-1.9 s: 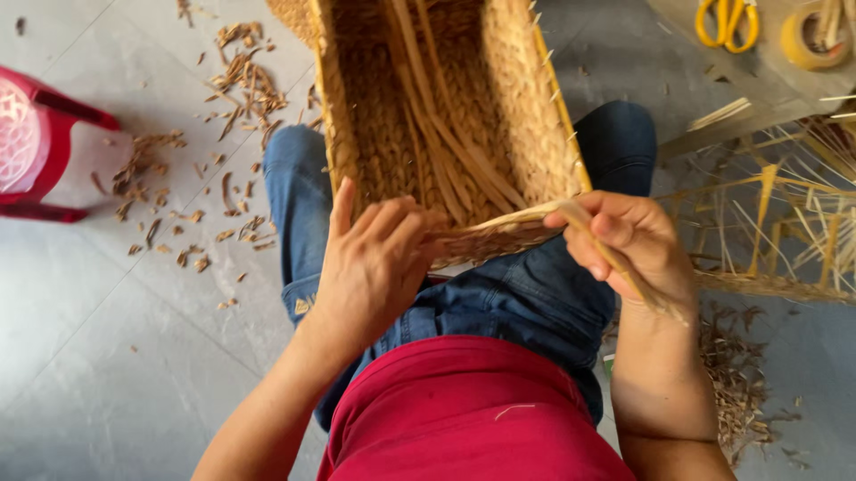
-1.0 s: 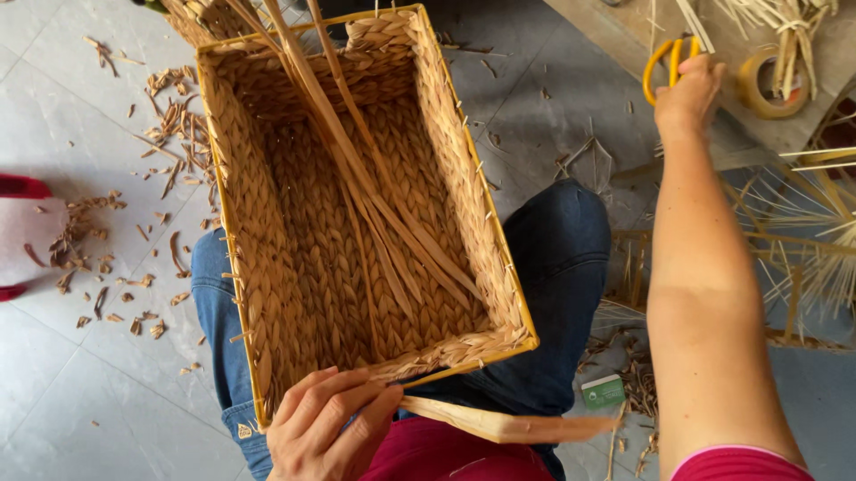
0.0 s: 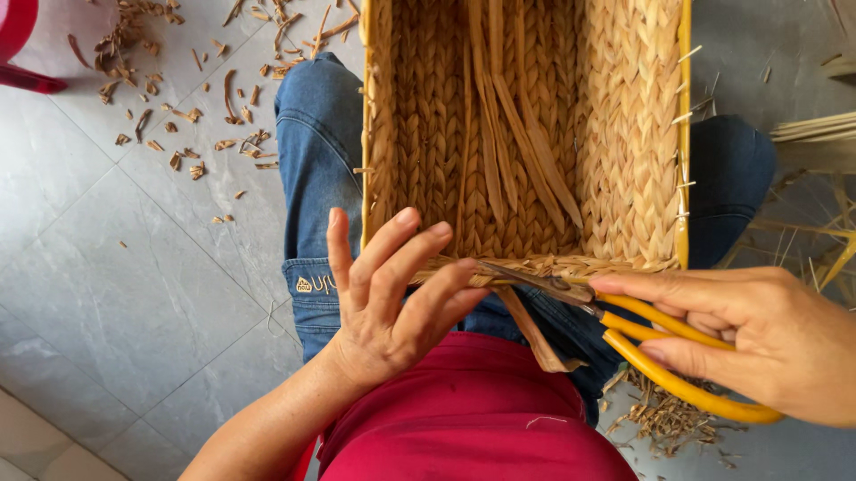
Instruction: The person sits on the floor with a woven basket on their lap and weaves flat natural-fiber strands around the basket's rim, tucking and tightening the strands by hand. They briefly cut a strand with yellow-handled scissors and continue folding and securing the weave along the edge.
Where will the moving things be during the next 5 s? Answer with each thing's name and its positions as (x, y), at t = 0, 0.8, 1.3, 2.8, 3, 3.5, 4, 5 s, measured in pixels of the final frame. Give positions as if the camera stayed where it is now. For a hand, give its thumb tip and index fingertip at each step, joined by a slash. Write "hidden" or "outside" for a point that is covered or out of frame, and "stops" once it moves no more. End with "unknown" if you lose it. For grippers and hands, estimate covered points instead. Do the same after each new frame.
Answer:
rectangular woven basket with yellow rim: (524, 107) (522, 119) (521, 120) (535, 57) (524, 73) (516, 89) (544, 87) (532, 123)
flat tan fiber strand: (532, 334) (534, 342) (531, 345) (539, 348) (530, 348) (524, 340) (529, 316) (607, 344)
yellow-handled scissors: (629, 331) (612, 348) (603, 361) outside outside outside outside outside
left hand: (479, 283)/(466, 264) (479, 294)/(501, 270) (479, 289)/(492, 272) (459, 287)/(469, 268) (454, 286)/(464, 274) (456, 287)/(460, 274) (474, 270)/(478, 262) (487, 295)/(499, 274)
right hand: (653, 347)/(616, 279) (623, 366)/(570, 286) (610, 378)/(560, 293) outside outside outside (798, 82)/(836, 44) (667, 395)/(627, 378)

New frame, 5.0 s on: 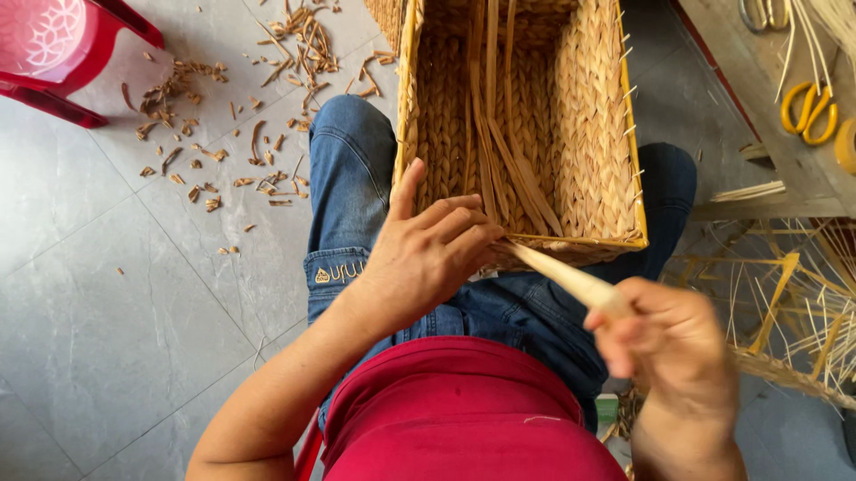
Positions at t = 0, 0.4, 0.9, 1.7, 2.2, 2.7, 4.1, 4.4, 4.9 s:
flat tan fiber strand: (582, 285) (647, 115) (580, 172) (637, 209) (544, 223) (532, 219) (532, 229) (559, 259) (619, 210)
left hand: (485, 253)/(495, 232) (500, 231)/(500, 222) (492, 243)/(499, 231) (484, 248)/(532, 235) (523, 242)/(524, 233) (514, 248)/(517, 235) (531, 244)/(531, 234) (517, 245)/(545, 220) (515, 246)/(578, 225)
right hand: (631, 318)/(600, 326) (710, 202)/(624, 178) (521, 262)/(530, 221) (678, 225)/(631, 221) (563, 266)/(558, 241) (539, 279)/(531, 276) (539, 259)/(534, 260) (582, 277)/(566, 282) (641, 208)/(605, 215)

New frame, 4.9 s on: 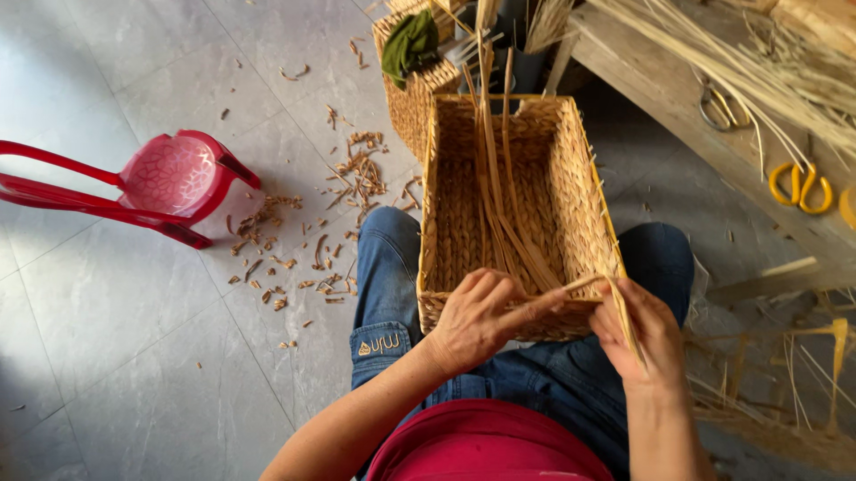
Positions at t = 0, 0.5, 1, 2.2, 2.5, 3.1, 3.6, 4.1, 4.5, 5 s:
flat tan fiber strand: (605, 281) (566, 297) (549, 307) (573, 331) (613, 346) (550, 286) (560, 315) (562, 336) (620, 327) (595, 289)
left hand: (519, 316)/(564, 292) (548, 313)/(547, 303) (556, 321)/(552, 303) (562, 325)/(552, 309) (557, 320)/(554, 308) (547, 320)/(557, 304) (564, 319)/(558, 298) (552, 312)/(569, 293) (584, 326)/(581, 310) (578, 319)/(564, 309)
right hand: (629, 279)/(599, 287) (584, 332)/(577, 318) (553, 350)/(569, 326) (577, 347)/(584, 339) (619, 336)/(627, 320) (541, 259)/(544, 261) (583, 334)/(583, 322) (569, 363)/(569, 360) (662, 336)/(636, 326) (620, 269)/(609, 254)

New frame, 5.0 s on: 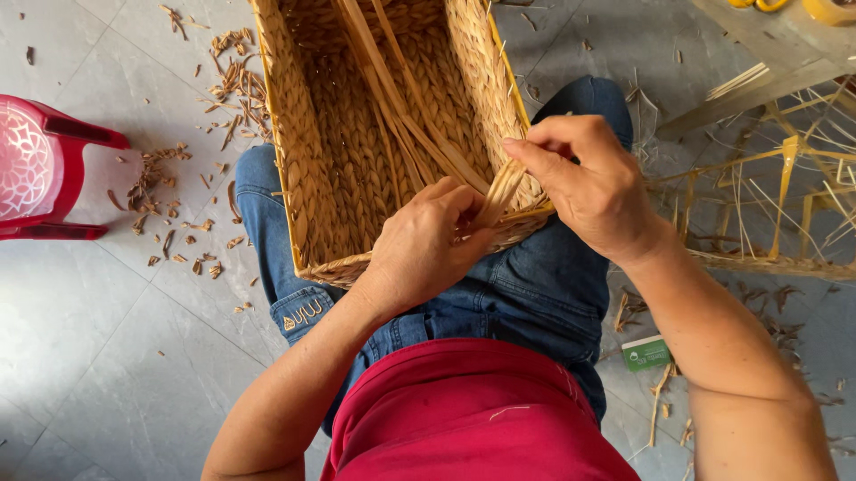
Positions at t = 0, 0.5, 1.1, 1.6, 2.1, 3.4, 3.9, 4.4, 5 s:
rectangular woven basket with yellow rim: (395, 107) (399, 125) stops
flat tan fiber strand: (503, 190) (507, 198) (491, 199) (484, 201) (490, 207) (488, 205) (493, 221) (504, 234) (507, 251)
left hand: (491, 230)/(474, 220) (499, 233)/(483, 226) (494, 232)/(472, 217) (494, 235)/(469, 206) (487, 246)/(471, 227) (488, 232)/(473, 227) (487, 220)/(463, 207) (489, 223)/(474, 211) (490, 249)/(495, 224)
right hand: (528, 156)/(509, 143) (530, 183)/(513, 169) (507, 179)/(497, 168) (496, 179)/(486, 171) (497, 191)/(491, 181) (513, 243)/(510, 229) (516, 255)/(519, 258) (505, 261)/(505, 256) (526, 270)/(524, 258)

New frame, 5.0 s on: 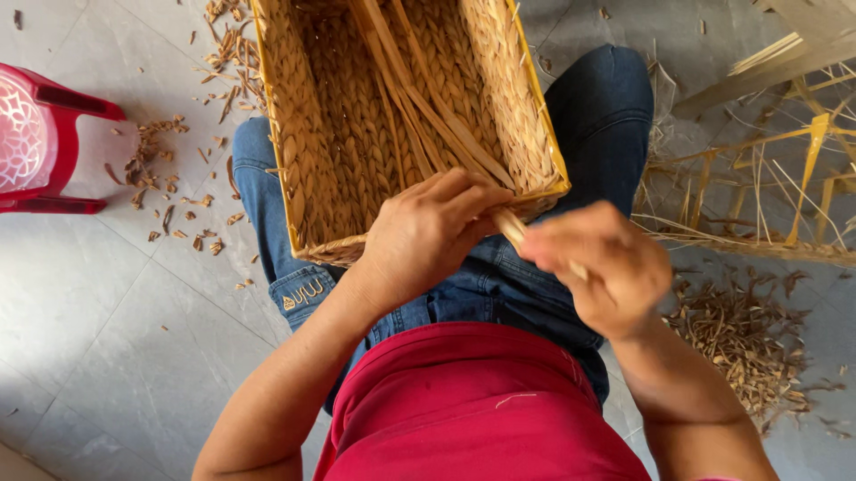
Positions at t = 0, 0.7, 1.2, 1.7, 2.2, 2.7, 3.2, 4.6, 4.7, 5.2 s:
flat tan fiber strand: (515, 231) (494, 155) (516, 147) (509, 168) (517, 178) (515, 181) (511, 185) (520, 182) (520, 183) (533, 215)
left hand: (497, 229)/(502, 202) (497, 207)/(489, 200) (502, 200)/(498, 188) (511, 210)/(501, 195) (522, 207)/(497, 198) (515, 209)/(496, 191) (505, 212)/(496, 199) (508, 192)/(494, 197) (509, 190)/(494, 196) (520, 196)/(495, 198)
right hand: (535, 252)/(533, 239) (521, 235)/(514, 206) (535, 231)/(534, 201) (522, 135)/(507, 124) (535, 158)/(518, 149) (528, 170)/(516, 164) (529, 171)/(522, 161) (520, 208)/(520, 200) (518, 220)/(523, 217) (545, 223)/(548, 217)

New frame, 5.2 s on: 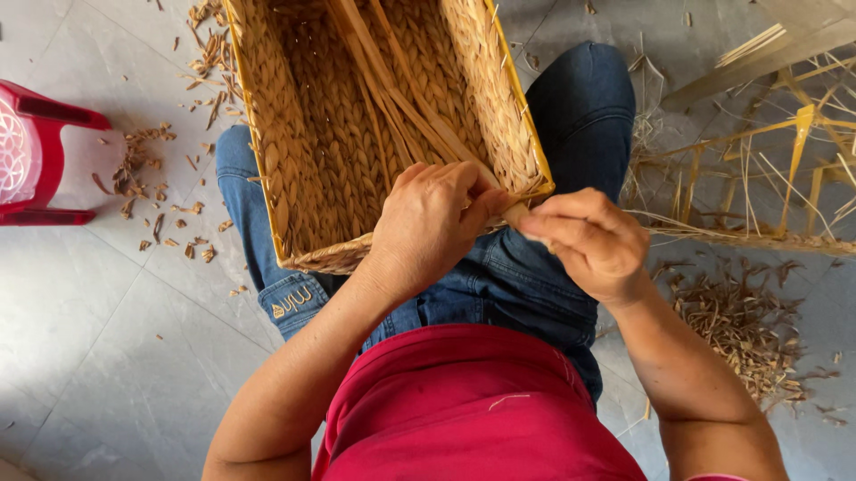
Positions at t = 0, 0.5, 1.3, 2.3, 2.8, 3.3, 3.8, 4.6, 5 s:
flat tan fiber strand: (518, 215) (525, 187) (514, 164) (518, 162) (525, 165) (511, 175) (509, 189) (506, 194) (518, 191)
left hand: (504, 197)/(480, 200) (521, 211)/(500, 198) (513, 198)/(506, 196) (512, 195)/(502, 189) (515, 199)/(499, 190) (520, 181)/(498, 181) (517, 203)/(496, 190) (514, 208)/(494, 178) (517, 206)/(502, 185)
right hand: (530, 223)/(533, 217) (536, 166)/(538, 165) (540, 224)/(526, 203) (544, 213)/(547, 194) (526, 207)/(534, 191) (525, 164)/(511, 151) (525, 173)/(513, 162) (513, 182)/(506, 172) (546, 198)/(545, 175)

